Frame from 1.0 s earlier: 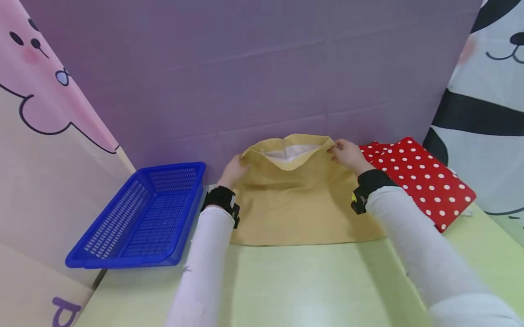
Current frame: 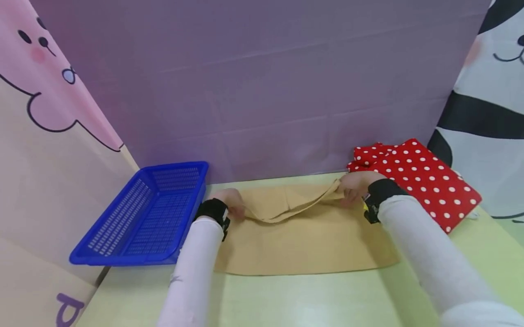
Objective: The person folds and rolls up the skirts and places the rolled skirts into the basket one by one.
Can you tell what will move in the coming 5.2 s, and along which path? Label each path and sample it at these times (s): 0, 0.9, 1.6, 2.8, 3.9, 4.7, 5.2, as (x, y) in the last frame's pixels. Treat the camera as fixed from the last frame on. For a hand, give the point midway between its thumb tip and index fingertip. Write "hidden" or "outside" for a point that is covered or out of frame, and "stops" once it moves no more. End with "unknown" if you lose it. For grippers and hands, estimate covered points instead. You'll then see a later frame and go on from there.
mustard yellow skirt: (296, 232) (296, 220) (295, 219) (292, 225) (292, 225) (304, 235) (314, 242)
left hand: (245, 208) (262, 192) (261, 205) (236, 216) (230, 216) (271, 198) (285, 205)

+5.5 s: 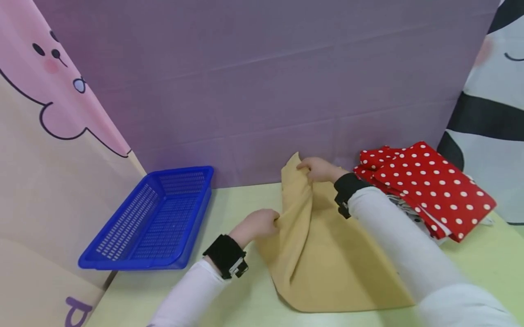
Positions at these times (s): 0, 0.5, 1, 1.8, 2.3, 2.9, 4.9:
mustard yellow skirt: (326, 243) (338, 237) (342, 233) (318, 240) (317, 243) (317, 238) (319, 248)
left hand: (276, 225) (310, 217) (354, 245) (304, 255) (311, 236) (363, 277) (309, 227)
right hand: (303, 171) (325, 166) (342, 183) (328, 194) unknown

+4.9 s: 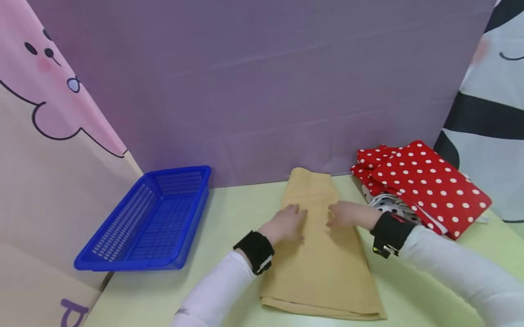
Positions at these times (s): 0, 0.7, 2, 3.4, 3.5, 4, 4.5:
mustard yellow skirt: (318, 247) (319, 248) (315, 241) (300, 217) (299, 217) (300, 216) (298, 220)
left hand: (308, 226) (302, 229) (277, 213) (264, 224) (264, 228) (253, 223) (255, 233)
right hand: (330, 220) (326, 233) (316, 265) (332, 222) (335, 219) (330, 234) (327, 229)

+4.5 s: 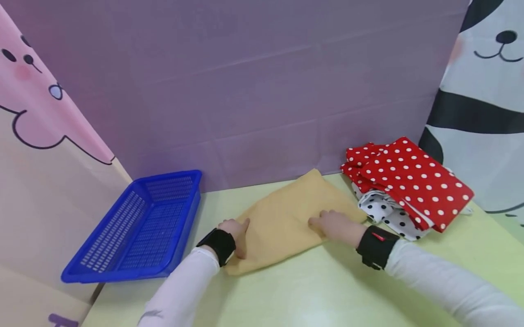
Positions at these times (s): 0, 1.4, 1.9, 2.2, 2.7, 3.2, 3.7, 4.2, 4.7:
mustard yellow skirt: (291, 221) (296, 225) (297, 225) (301, 221) (302, 219) (302, 214) stops
left hand: (248, 236) (270, 233) (278, 238) (285, 234) (288, 231) (299, 264) (297, 273) (299, 272) (298, 264)
right hand: (319, 228) (318, 233) (321, 221) (325, 213) (324, 220) (331, 263) (336, 270) (335, 269) (331, 260)

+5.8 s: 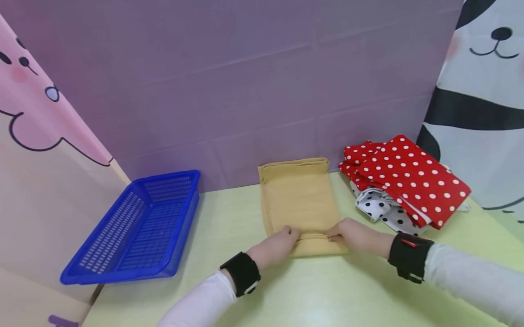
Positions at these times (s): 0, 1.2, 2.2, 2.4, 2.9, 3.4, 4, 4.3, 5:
left hand: (296, 240) (291, 252) (292, 246) (292, 241) (289, 241) (292, 237) (299, 242) (297, 241) (299, 232)
right hand: (328, 241) (321, 243) (320, 238) (318, 234) (317, 233) (328, 233) (321, 240) (319, 236) (317, 230)

